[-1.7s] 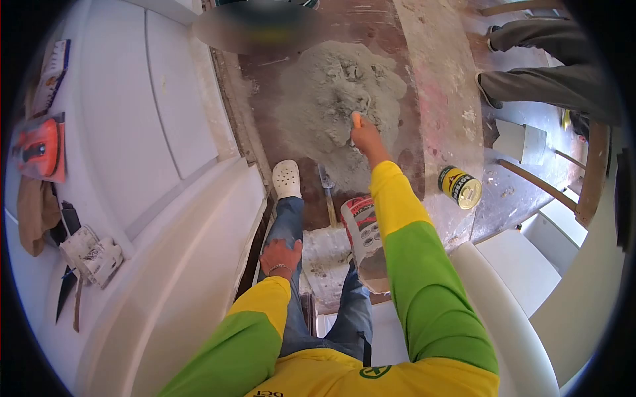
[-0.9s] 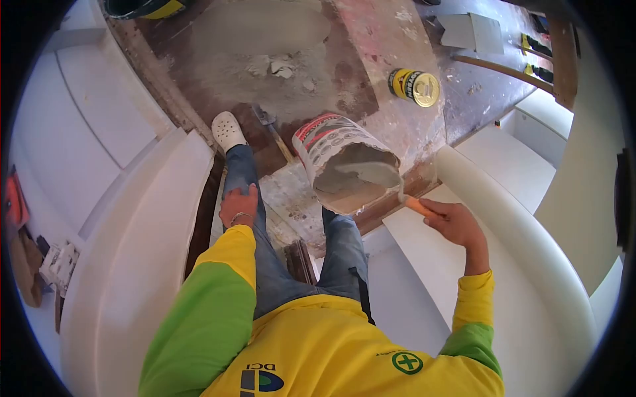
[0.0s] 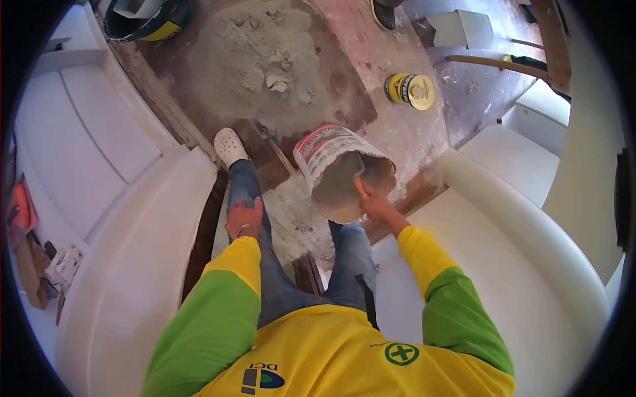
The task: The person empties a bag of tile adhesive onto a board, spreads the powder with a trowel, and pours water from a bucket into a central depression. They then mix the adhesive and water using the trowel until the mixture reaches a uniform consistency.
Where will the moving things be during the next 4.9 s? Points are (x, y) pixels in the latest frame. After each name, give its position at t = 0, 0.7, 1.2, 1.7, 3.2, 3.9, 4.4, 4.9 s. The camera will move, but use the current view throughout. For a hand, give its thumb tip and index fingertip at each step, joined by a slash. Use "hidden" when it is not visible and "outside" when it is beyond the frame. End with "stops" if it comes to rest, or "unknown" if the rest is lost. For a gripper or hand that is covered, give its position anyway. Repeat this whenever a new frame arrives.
orange-handled trowel: (358, 175) (341, 179) (350, 190) (370, 205) (231, 46) (279, 72) (291, 87) (338, 106)
left hand: (258, 197)/(244, 202) (259, 198)/(245, 203) (266, 200)/(251, 203) (266, 196)/(249, 200) (234, 193)/(225, 199) (245, 200)/(235, 204) stops
right hand: (362, 198)/(359, 174) (340, 202)/(344, 182) (359, 218)/(356, 197) (386, 239)/(379, 216) (222, 56)/(228, 52) (286, 96)/(282, 75) (304, 110)/(295, 88) (351, 139)/(355, 123)

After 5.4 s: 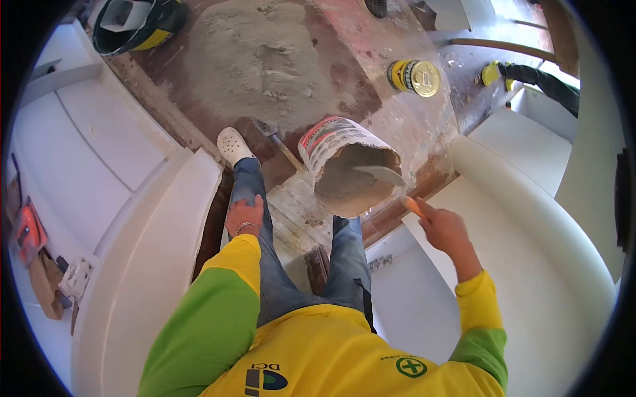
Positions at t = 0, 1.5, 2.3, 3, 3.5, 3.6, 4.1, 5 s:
orange-handled trowel: (400, 191) (337, 176) (361, 191) (381, 203) (251, 69) (237, 56) (245, 37) (250, 61)
right hand: (425, 218)/(419, 197) (339, 199)/(344, 180) (375, 222)/(370, 199) (400, 250)/(393, 215) (254, 83)/(255, 72) (235, 68)/(236, 59) (243, 54)/(243, 38) (288, 103)/(298, 97)

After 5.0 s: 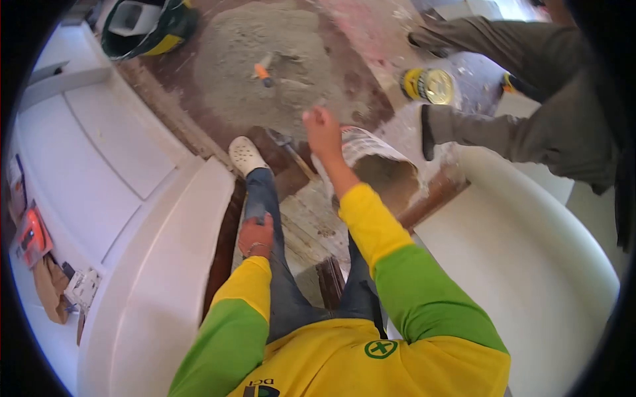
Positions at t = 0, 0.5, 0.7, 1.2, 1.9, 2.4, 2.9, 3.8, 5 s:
open bag of tile adhesive: (378, 173) (352, 173) (348, 168) (345, 162) (350, 160) (360, 166) (380, 206) (359, 276) (361, 278)
left hand: (268, 213)/(256, 218) (337, 206)/(321, 214) (346, 193)/(330, 198) (335, 209)/(323, 211) (339, 188)/(318, 189) (311, 187)/(321, 173) (363, 241)/(359, 235) (349, 304)/(342, 305) (362, 277)/(357, 273)
right hand: (307, 113)/(316, 107) (392, 201)/(398, 207) (390, 201)/(386, 214) (376, 215)/(360, 223) (373, 221)/(359, 222) (381, 237)/(371, 235) (396, 261)/(389, 260) (366, 310)/(360, 313) (337, 301)/(338, 301)

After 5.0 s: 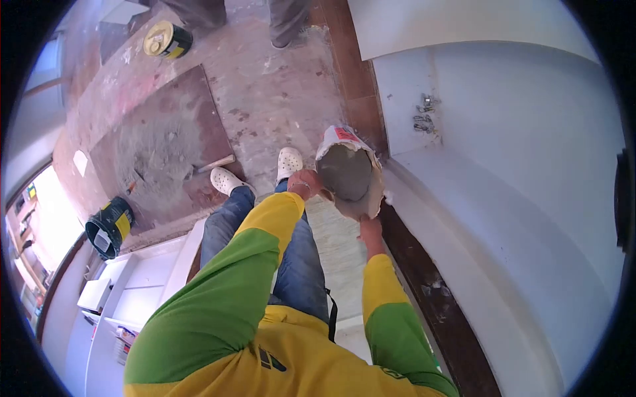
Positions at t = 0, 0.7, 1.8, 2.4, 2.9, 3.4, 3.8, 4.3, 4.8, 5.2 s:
open bag of tile adhesive: (350, 172) (346, 169) (340, 158) stops
yellow and green paint can: (167, 41) (167, 41) (167, 41) (167, 41) (167, 41) (167, 41) (167, 41) (167, 41) (166, 43) (146, 77)
left hand: (318, 179)/(314, 180) (318, 179)/(310, 179) (179, 273)/(183, 257) (154, 270)/(165, 267) (180, 247)/(185, 232) (162, 270)/(163, 257) (149, 281)/(164, 283) (146, 249)/(164, 265) (168, 171)/(176, 172) (159, 193)/(165, 189)
right hand: (354, 218)/(361, 215) (358, 208)/(354, 219) (283, 308)/(283, 295) (220, 201)/(229, 187) unknown

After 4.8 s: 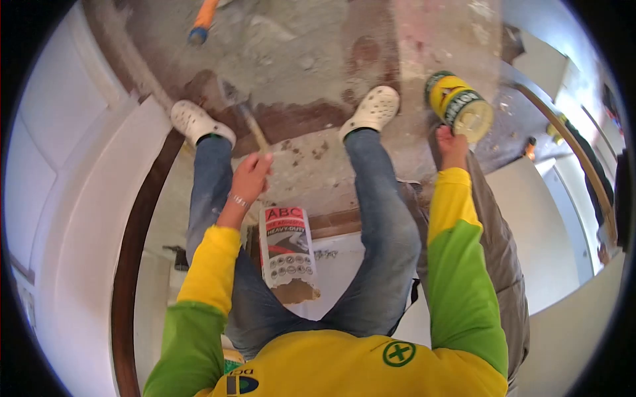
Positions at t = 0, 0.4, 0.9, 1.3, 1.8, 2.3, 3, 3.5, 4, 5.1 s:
orange-handled trowel: (211, 6) (211, 6) (211, 6) (211, 6) (211, 6) (211, 6) (211, 6) (211, 6) (211, 21) (253, 35)
yellow and green paint can: (458, 105) (442, 99) (272, 190) stops
wooden-handled trowel: (245, 112) (245, 112) (245, 112) (245, 112) (245, 104) (226, 106) (172, 145) (55, 209) (44, 208) (44, 184)
left hand: (269, 153)/(268, 167) (210, 110)/(220, 119) (123, 82)/(136, 88) (61, 149)/(80, 133) (91, 280)/(92, 250) (74, 283)/(82, 262) (126, 229)/(124, 195) (95, 278)/(96, 246) (65, 248)/(72, 230) (59, 241)/(65, 219)
right hand: (458, 126)/(453, 121) (452, 135)/(452, 136) (299, 197)/(303, 190) (286, 190)/(289, 180) (248, 139)/(260, 132) (246, 147)/(257, 131) (191, 203)/(197, 193) (103, 212)/(120, 161) (196, 10)/(201, 16) (255, 62)/(268, 45)

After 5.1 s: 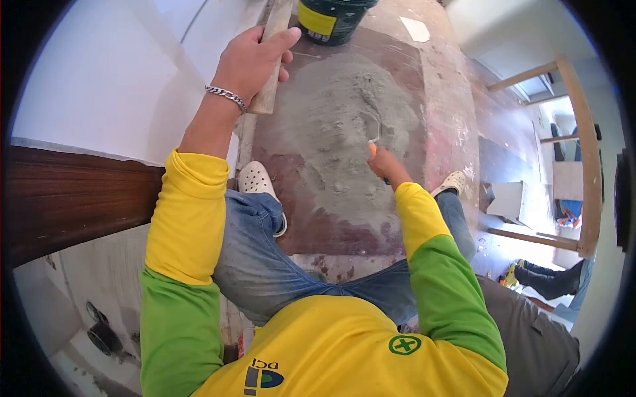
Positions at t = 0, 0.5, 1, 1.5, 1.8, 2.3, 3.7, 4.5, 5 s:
orange-handled trowel: (374, 141) (356, 162) (350, 192) (377, 190) (404, 184) (396, 161) (347, 186) (376, 206) (354, 193)
wooden-handled trowel: (277, 25) (274, 58) (280, 34) (253, 42) (265, 36) (279, 53) (276, 61) (272, 61) (276, 67)
left hand: (300, 31)/(284, 47) (299, 24)/(289, 45) (306, 36)/(293, 48) (274, 55)/(261, 64) (293, 64)/(279, 79) (311, 62)/(295, 74) (305, 68)/(290, 81) (308, 67)/(291, 81) (302, 65)/(291, 77)
right hand: (371, 156)/(377, 153) (360, 183)/(362, 172) (354, 215)/(356, 204) (371, 213)/(381, 196) (402, 200)/(406, 188) (400, 179)/(401, 164) (346, 189)/(349, 194) (375, 218)/(384, 211) (362, 200)/(349, 206)

